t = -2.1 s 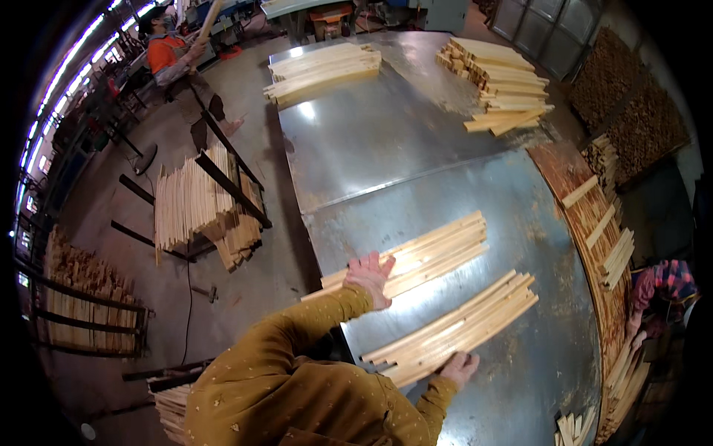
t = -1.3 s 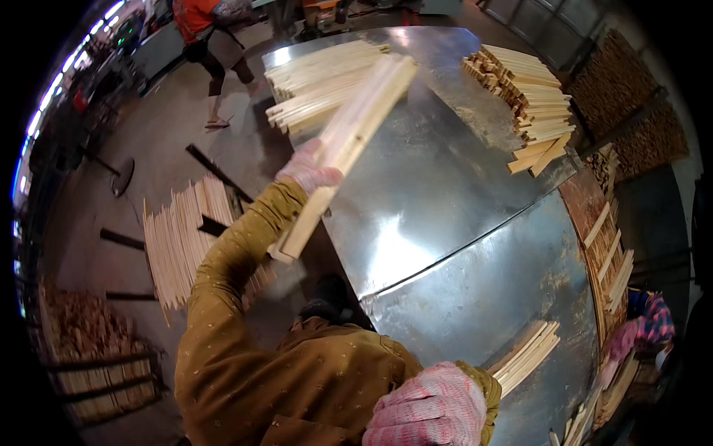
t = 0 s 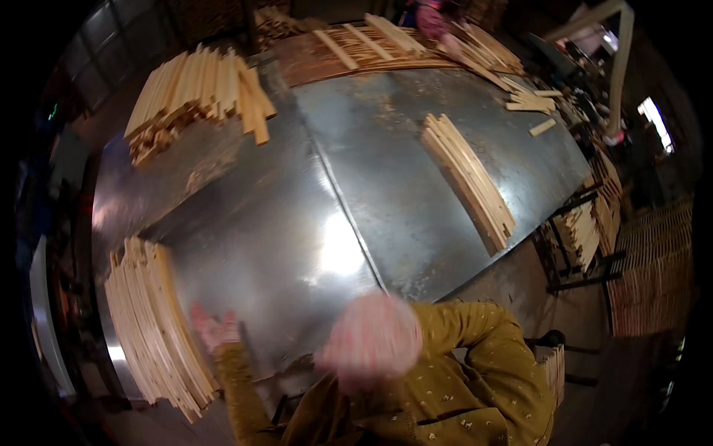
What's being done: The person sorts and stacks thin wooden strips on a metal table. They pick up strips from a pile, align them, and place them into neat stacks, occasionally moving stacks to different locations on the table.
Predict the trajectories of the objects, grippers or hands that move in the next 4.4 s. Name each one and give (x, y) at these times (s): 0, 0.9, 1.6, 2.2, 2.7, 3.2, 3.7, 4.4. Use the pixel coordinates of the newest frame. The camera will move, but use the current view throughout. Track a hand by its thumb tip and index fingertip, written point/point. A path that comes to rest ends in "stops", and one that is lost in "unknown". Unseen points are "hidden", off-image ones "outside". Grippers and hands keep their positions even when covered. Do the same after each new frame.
bundle of wooden strips: (470, 178) (465, 163) (384, 208) (233, 327) (202, 355) (207, 347) (207, 347) hidden
left hand: (208, 308)/(195, 303) (455, 169)/(422, 164) (368, 226)/(333, 228) (235, 329)/(230, 329) (262, 387)/(247, 386) (469, 445)/(487, 410) (622, 284)/(624, 290) (540, 178)/(532, 175)
right hand: (362, 372)/(338, 353) (454, 173)/(446, 164) (394, 223)/(378, 197) (270, 334)/(259, 290) (234, 361)/(230, 326) (381, 292)/(376, 268) (502, 259)/(498, 243) (542, 208)/(539, 199)

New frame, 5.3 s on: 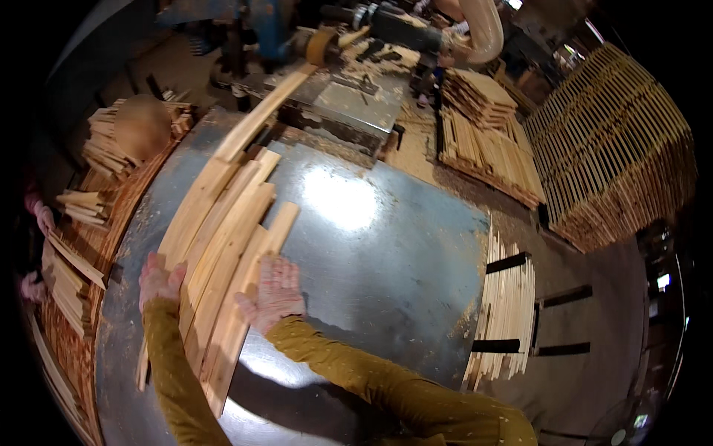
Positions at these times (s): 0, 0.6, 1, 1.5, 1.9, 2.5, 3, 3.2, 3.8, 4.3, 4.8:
loose bunch of wooden strips: (217, 273) (239, 424) outside outside outside outside outside outside outside outside outside
left hand: (182, 267)/(155, 255) (242, 439)/(229, 442) outside outside outside outside outside outside outside outside outside
right hand: (242, 292)/(270, 253) (266, 433)/(249, 390) outside outside unknown

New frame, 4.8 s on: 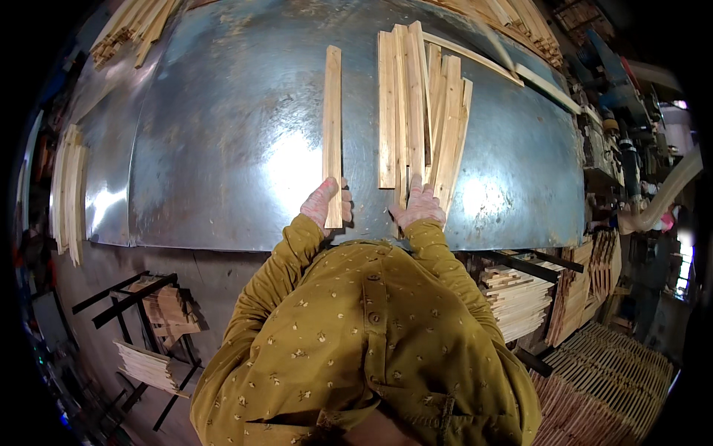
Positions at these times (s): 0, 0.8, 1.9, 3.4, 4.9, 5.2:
wooden strip: (333, 134) (325, 137) (309, 128) hidden hidden hidden
knotted wooden strip: hidden (400, 122) (418, 76) (193, 120) (102, 186) (86, 166)
wide batch of wooden strips: hidden hidden (183, 153) (146, 167) (85, 189) (85, 189)
left hand: (331, 178)/(344, 184) (329, 184)/(334, 187) (295, 183)/(268, 165) (126, 186)/(122, 188) (104, 194)/(101, 177) (87, 197)/(83, 191)
right hand: (395, 209)/(421, 178) (408, 186)/(403, 173) (445, 191)/(444, 171) (187, 187)/(199, 171) (165, 151)/(150, 139) (173, 141)/(170, 119)

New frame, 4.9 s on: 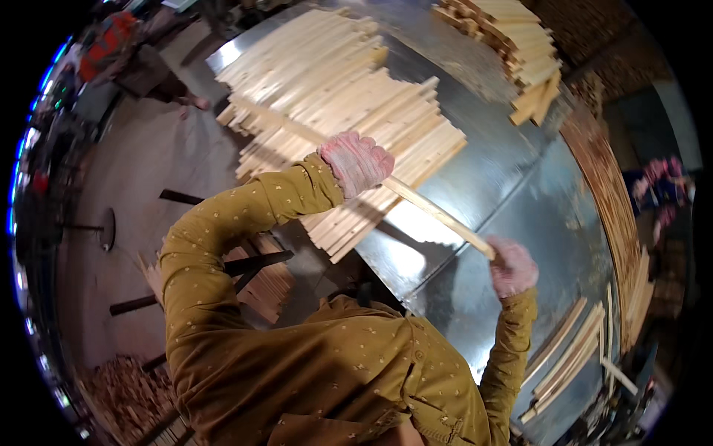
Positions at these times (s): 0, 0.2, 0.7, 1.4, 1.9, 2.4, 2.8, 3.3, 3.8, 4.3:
loose bunch of wooden strips: (563, 357) (563, 357) (563, 357) (563, 357) (583, 339) (581, 350) stops
knotted wooden strip: (373, 176) (336, 102) hidden hidden hidden hidden hidden hidden hidden hidden
wooden strip: (555, 340) (555, 340) (555, 340) (546, 312) (542, 323) (522, 291) (515, 282) (503, 265) (509, 263) (489, 249)
wooden strip: hidden hidden hidden hidden hidden (546, 300) (519, 278) (517, 285) (517, 275) (482, 243)
wooden strip: hidden hidden hidden hidden hidden (549, 317) (514, 289) (555, 298) (542, 316) (546, 292)
left hand: (369, 189)/(376, 162) (306, 134)/(301, 116) (264, 93)/(261, 79) (465, 336)/(466, 321) (509, 352)/(504, 348) (484, 326)/(480, 318) (492, 318)/(479, 311) (468, 310)/(464, 303) (472, 312)/(461, 295) (449, 297)/(439, 270)
right hand: (491, 256)/(492, 231) (491, 245)/(508, 226) (444, 290)/(454, 275) (513, 351)/(515, 351) (549, 358)/(568, 363) (516, 339)/(521, 324) (488, 334)/(500, 323) (524, 352)/(545, 349) (476, 336)/(487, 326) (515, 341)/(533, 335)

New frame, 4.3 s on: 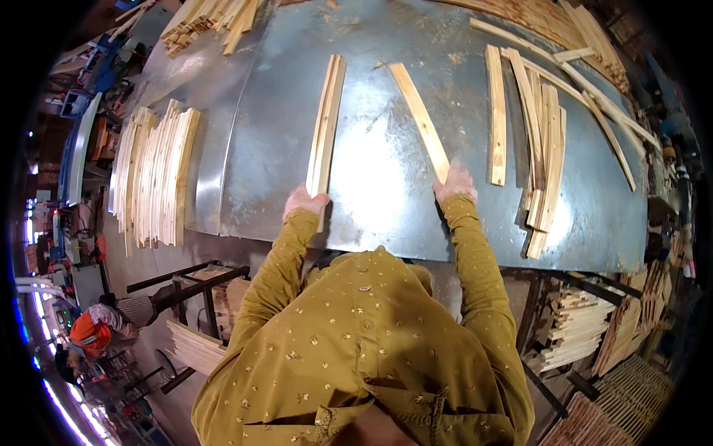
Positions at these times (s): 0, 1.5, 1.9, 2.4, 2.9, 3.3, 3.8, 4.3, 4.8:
loose bunch of wooden strips: (543, 147) (543, 147) (543, 147) (543, 147) (543, 147) (543, 147) (543, 147) (535, 140) (526, 156)
wooden strip: (319, 136) (298, 113) (304, 110) (160, 137) (112, 191) (121, 190) hidden hidden hidden
wooden strip: (329, 136) (297, 131) (305, 128) (199, 130) (134, 191) (137, 191) hidden hidden hidden
wooden strip: (421, 120) (304, 133) (312, 128) (198, 129) (134, 191) (138, 191) hidden hidden hidden
wooden strip: (497, 114) (465, 114) (444, 105) (308, 130) (235, 159) (229, 162) (189, 167) hidden hidden
left hand: (325, 197)/(306, 184) (287, 199)/(267, 185) (300, 190)/(280, 179) (207, 187)/(192, 186) (139, 210)/(129, 204) (136, 217)/(128, 212) (169, 206)/(157, 191) (230, 202)/(225, 183) (415, 203)/(412, 177)
right hand: (435, 187)/(456, 168) (446, 151)/(450, 154) (408, 134)/(440, 133) (304, 165)/(305, 161) (229, 201)/(237, 196) (222, 204)/(236, 196) (188, 222)/(196, 208) (496, 183)/(523, 181) (488, 196)/(488, 192)

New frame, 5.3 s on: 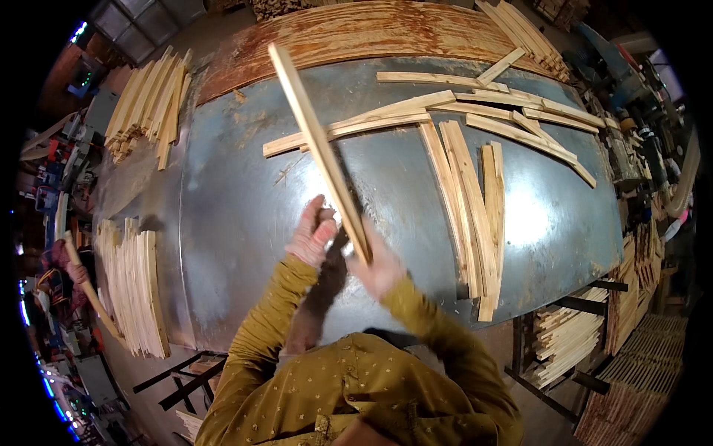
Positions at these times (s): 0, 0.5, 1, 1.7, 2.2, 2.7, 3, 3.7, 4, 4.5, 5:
loose bunch of wooden strips: (470, 206) (469, 195) (428, 197) (428, 186) hidden hidden hidden hidden hidden hidden hidden
wooden strip: (321, 151) (327, 30) hidden hidden hidden hidden hidden hidden hidden hidden hidden
wooden strip: (345, 129) (349, 131) (323, 238) (327, 246) (301, 245) (303, 239) (307, 243) (266, 263) (266, 262) (263, 259) (259, 275)
wooden strip: (384, 113) (389, 113) (349, 200) (309, 260) (282, 249) (291, 238) (291, 240) (256, 264) (256, 262) (254, 259) (251, 276)
wooden strip: hidden hidden hidden (437, 187) (373, 204) (310, 239) (322, 233) (315, 232) (317, 229) (300, 211) (280, 291)
left hand: (330, 228)/(317, 201) (331, 152)/(325, 124) (333, 251)/(351, 253) (336, 254)/(346, 252) (314, 259)/(317, 251) (310, 251)/(298, 249) (312, 255)/(298, 247) (277, 293)/(253, 279) (277, 300)/(246, 283) (274, 297)/(247, 284) (257, 316)/(245, 297)
right hand: (346, 256)/(361, 210) (469, 264)/(508, 247) (386, 257)/(408, 234) (435, 260)/(467, 231) (390, 278)/(403, 241) (328, 301)/(331, 270) (342, 290)/(343, 270) (319, 312)/(327, 280) (335, 305)/(355, 278) (344, 313)/(354, 295) (386, 268)/(398, 247)

